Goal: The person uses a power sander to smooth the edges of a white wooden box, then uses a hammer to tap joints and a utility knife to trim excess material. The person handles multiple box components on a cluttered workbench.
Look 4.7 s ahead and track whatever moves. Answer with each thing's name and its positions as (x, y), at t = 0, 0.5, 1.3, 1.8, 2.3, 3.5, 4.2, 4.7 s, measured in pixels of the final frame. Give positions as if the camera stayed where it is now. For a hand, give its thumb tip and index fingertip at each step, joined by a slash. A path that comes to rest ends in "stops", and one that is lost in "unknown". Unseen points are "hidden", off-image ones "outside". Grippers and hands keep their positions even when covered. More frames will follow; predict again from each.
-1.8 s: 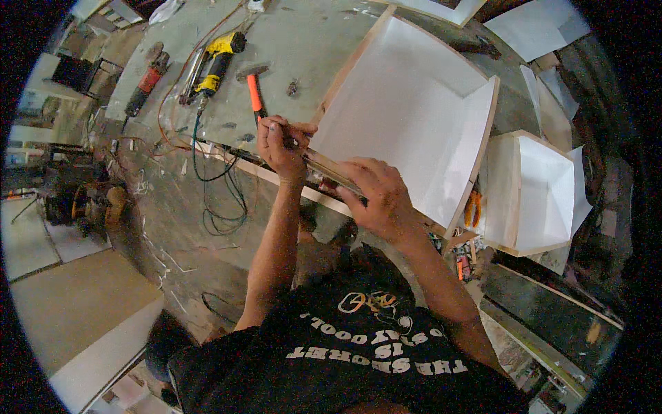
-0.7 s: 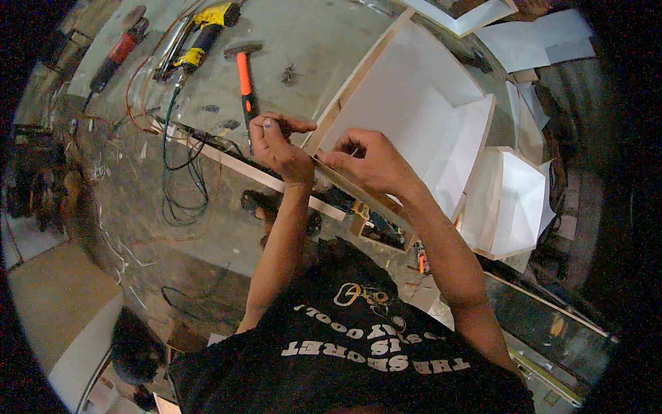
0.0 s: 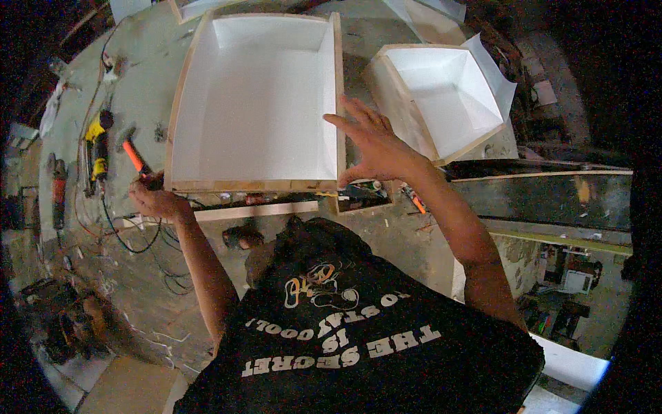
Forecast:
large white-lined wooden drawer box: (259, 103) (265, 92) (261, 91) (263, 92) (263, 93) (240, 93) (272, 103) (273, 108)
left hand: (135, 184)/(145, 177) (136, 166)/(145, 158) (142, 168)/(152, 162) (141, 165)/(152, 162) (141, 164)/(151, 158) (213, 122)/(213, 114) (223, 68)/(225, 64) (225, 24)/(226, 24)
right hand: (343, 182)/(330, 118) (334, 188)/(330, 144) (315, 51)/(325, 39) (313, 52)/(327, 40) (313, 153)/(334, 115) unknown

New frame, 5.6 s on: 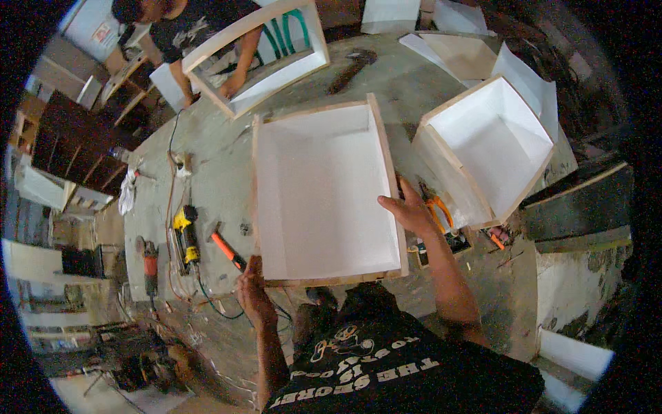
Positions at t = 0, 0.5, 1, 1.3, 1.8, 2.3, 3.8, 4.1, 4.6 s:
large white-lined wooden drawer box: (327, 191) (323, 203) (292, 204) (285, 194) (282, 191) (289, 198) (284, 202) (281, 207) (278, 215)
left hand: (248, 269)/(252, 259) (240, 248)/(248, 244) (210, 179)/(219, 180) (204, 151)/(212, 151) (312, 187)/(318, 184) (344, 229)/(341, 226) (344, 229)/(342, 227) (352, 221)/(347, 219) (225, 278)/(230, 270)
right hand: (386, 199)/(396, 176) (406, 214)/(414, 190) (323, 264)/(358, 249) (266, 283)/(305, 255) (407, 208)/(405, 198) (371, 230)/(366, 223) (348, 196)/(339, 175) (384, 225)/(364, 217) (386, 238)/(382, 212)

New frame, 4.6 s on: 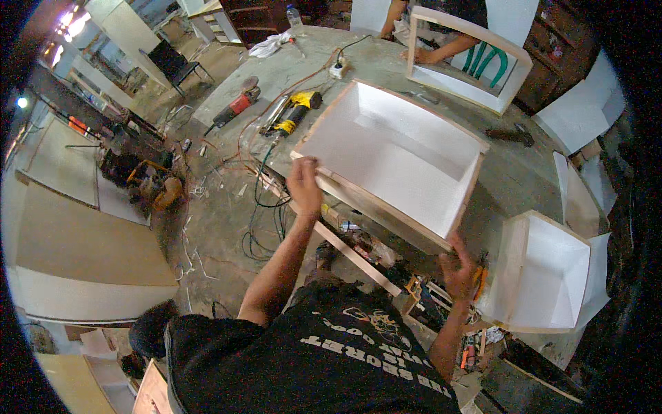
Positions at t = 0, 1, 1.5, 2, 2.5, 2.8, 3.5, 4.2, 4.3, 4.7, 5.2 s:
large white-lined wooden drawer box: (393, 164) (369, 141) (369, 139) (341, 108) (339, 92) (341, 92) (357, 117) (396, 166) (392, 167) (392, 166) (392, 161)
left hand: (311, 162)/(318, 162) (310, 135)/(320, 128) (361, 101)/(367, 97) (361, 105)/(363, 104) (359, 107)/(360, 105) (357, 110)/(359, 106) (350, 100)/(355, 103) (342, 95)/(346, 102) (342, 97)/(345, 105) (346, 106)/(352, 108) (285, 145)/(293, 153)
right hand: (442, 254)/(453, 237) (312, 173)/(322, 148) (316, 179)/(327, 159) (314, 189)/(326, 176) (308, 206)/(322, 197) (304, 208)/(319, 201) (307, 188)/(320, 182) (339, 110)/(362, 99) (341, 113)/(361, 101) (339, 114)/(361, 104) (331, 179)/(341, 170)

